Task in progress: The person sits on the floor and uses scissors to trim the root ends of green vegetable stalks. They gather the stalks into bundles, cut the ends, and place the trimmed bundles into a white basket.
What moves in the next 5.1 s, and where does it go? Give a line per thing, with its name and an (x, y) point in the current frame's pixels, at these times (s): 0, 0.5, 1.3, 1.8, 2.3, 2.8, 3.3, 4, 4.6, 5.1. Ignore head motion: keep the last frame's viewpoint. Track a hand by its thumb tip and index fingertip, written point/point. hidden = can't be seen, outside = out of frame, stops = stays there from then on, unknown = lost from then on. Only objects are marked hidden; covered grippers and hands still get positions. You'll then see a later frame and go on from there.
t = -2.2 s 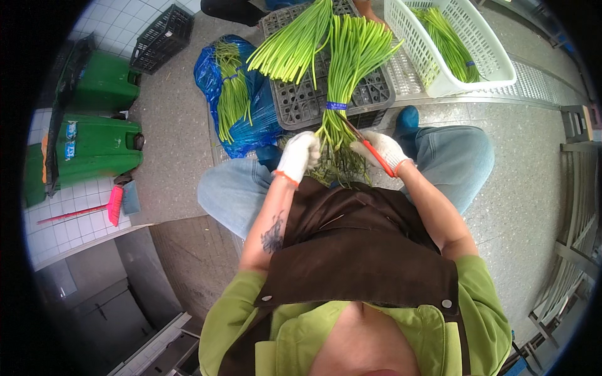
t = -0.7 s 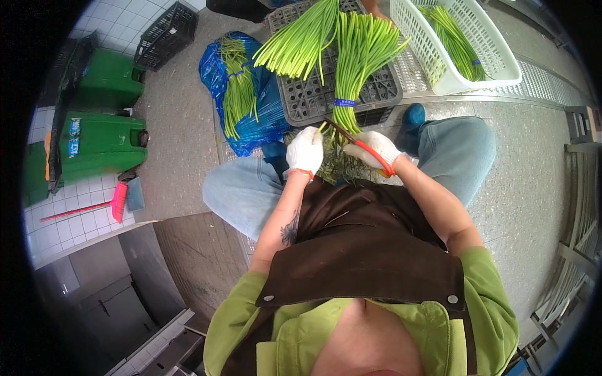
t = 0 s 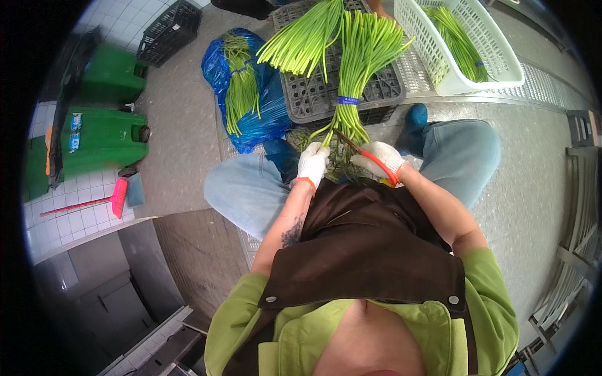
scissors with orange and yellow handles: (362, 153) (360, 154) (357, 156) (360, 159) (385, 150) (367, 144) (350, 139) (368, 137) (351, 136) (351, 144)
bundle of green stalks with blue band: (355, 80) (355, 80) (354, 79) (354, 81) (356, 80) (333, 69) stops
left hand: (329, 147)/(329, 147) (325, 151)/(326, 151) (321, 154)/(307, 143) (324, 145)/(320, 144) (351, 150)/(338, 143) (308, 120)/(299, 112) (314, 127)/(310, 126) (336, 122)/(322, 124) (312, 127)/(302, 128) (308, 132)/(309, 134)
right hand: (353, 161)/(365, 161) (349, 160)/(360, 161) (347, 165)/(358, 163) (352, 171)/(362, 164) (373, 159)/(381, 154) (356, 153)/(361, 151) (340, 146)/(348, 149) (360, 145)/(366, 139) (343, 143)/(348, 139) (343, 154)/(349, 150)

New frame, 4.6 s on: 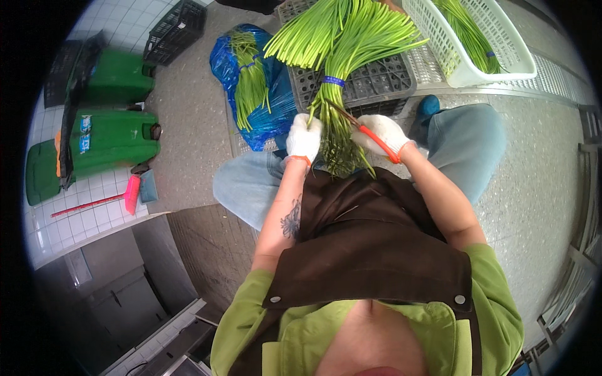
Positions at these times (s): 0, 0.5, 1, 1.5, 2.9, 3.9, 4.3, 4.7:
scissors with orange and yellow handles: (362, 129) (362, 137) (367, 135) (367, 139) (357, 142) (355, 143) (358, 151) (354, 152)
left hand: (323, 121)/(313, 121) (319, 125)/(320, 127) (307, 120)/(308, 117) (261, 133)/(266, 147) (307, 134)/(311, 138) (319, 134)/(314, 133) (324, 149)/(316, 143) (316, 147)/(314, 147)
right hand: (354, 137)/(359, 132) (354, 148)/(361, 144) (360, 142)/(365, 138) (362, 147)/(367, 144) (352, 154)/(358, 148) (353, 151)/(354, 146) (356, 159)/(359, 155) (354, 158)/(356, 155)

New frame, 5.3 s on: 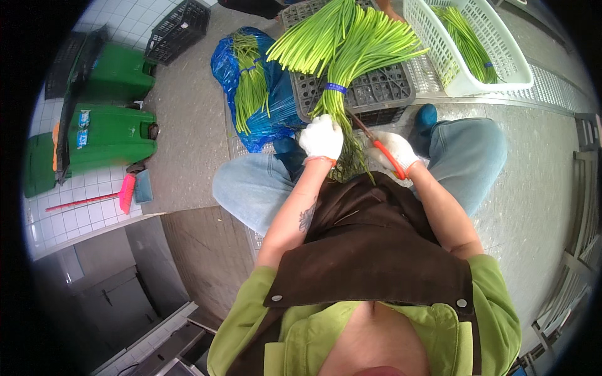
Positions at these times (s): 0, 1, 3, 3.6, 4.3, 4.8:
scissors with orange and yellow handles: (376, 143) (362, 154) (372, 135) (357, 126) (354, 110) (364, 129)
bundle of green stalks with blue band: (347, 69) (354, 85) (370, 82) (362, 83) (354, 77) (357, 78)
left hand: (335, 122)/(328, 125) (306, 138)/(311, 143) (358, 115)/(343, 104) (346, 111)/(341, 113) (337, 112)/(332, 110) (335, 106)/(335, 105)
right hand: (372, 151)/(372, 144) (359, 161)/(359, 160) (353, 139)/(360, 125) (338, 130)/(353, 119) (341, 113)/(356, 103) (341, 122)/(368, 117)

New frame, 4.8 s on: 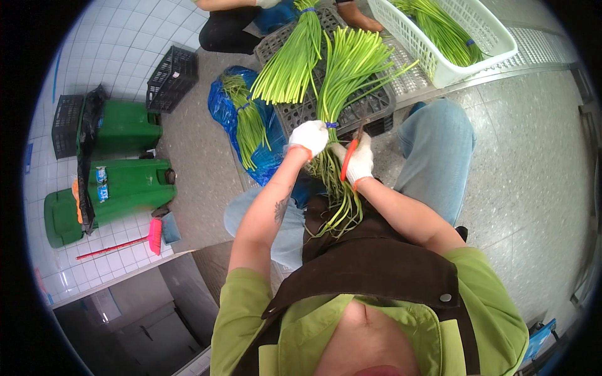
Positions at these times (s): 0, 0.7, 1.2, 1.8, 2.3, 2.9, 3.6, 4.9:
scissors with orange and yellow handles: (354, 148) (349, 132) (344, 137) (344, 136) (349, 135) (353, 160) (359, 149) (359, 137)
left hand: (322, 132)/(323, 129) (327, 150)/(330, 146) (328, 161)/(330, 159) (331, 129)/(324, 134) (319, 134)/(322, 138) (314, 139)/(314, 137) (339, 138)/(325, 136) (339, 145)/(336, 147)
right hand: (329, 146)/(356, 134) (340, 138)/(348, 129) (340, 139)/(348, 131) (340, 140)/(347, 129) (345, 137)/(354, 128) (342, 159)/(349, 171) (343, 159)/(361, 141) (348, 139)/(354, 134)

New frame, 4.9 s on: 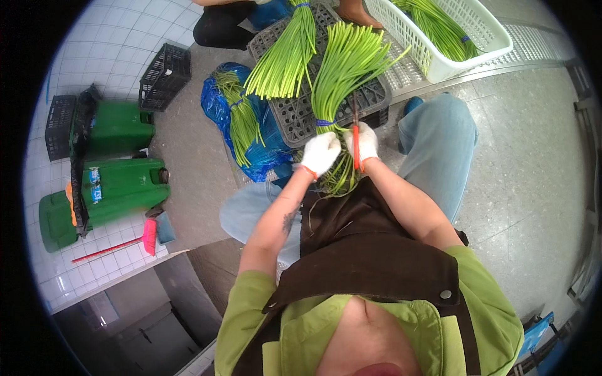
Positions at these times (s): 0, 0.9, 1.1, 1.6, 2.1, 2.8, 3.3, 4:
scissors with orange and yellow handles: (356, 132) (346, 121) (345, 125) (373, 162) (357, 167) (402, 125) (379, 143) (353, 151)
bundle of green stalks with blue band: (332, 97) (335, 84) (333, 84) (335, 88) (335, 86) (334, 80) (332, 90) (325, 90)
left hand: (335, 140)/(332, 142) (310, 140)/(319, 151) (293, 132)/(301, 138) (282, 136)/(291, 146) (311, 155)/(309, 158) (320, 126)/(327, 123) (310, 136)/(304, 125) (312, 134)/(305, 130)
right hand: (345, 134)/(350, 129) (334, 123)/(348, 115) (332, 128)/(351, 116) (357, 167)/(359, 167) (346, 171)/(354, 173) (386, 123)/(386, 126) (365, 151)/(371, 146) (341, 158)/(350, 166)

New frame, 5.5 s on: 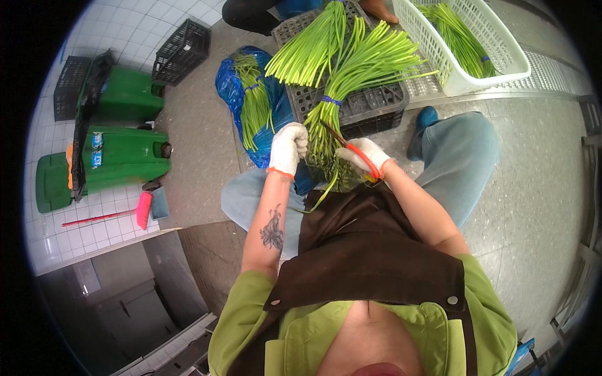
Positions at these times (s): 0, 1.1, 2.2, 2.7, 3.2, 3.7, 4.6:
scissors with orange and yellow handles: (350, 147) (354, 151) (360, 158) (349, 156) (360, 147) (353, 146) (372, 165)
left hand: (301, 130)/(301, 135) (320, 137)/(310, 136) (299, 139)/(302, 142) (299, 141)/(302, 146) (337, 132)/(326, 127) (322, 123)/(323, 124) (326, 149)/(323, 146)
right hand: (337, 153)/(346, 161) (341, 159)/(349, 164) (349, 164)/(359, 176) (337, 164)/(344, 169) (349, 154)/(354, 156) (343, 155)/(346, 157) (364, 176)/(369, 171)

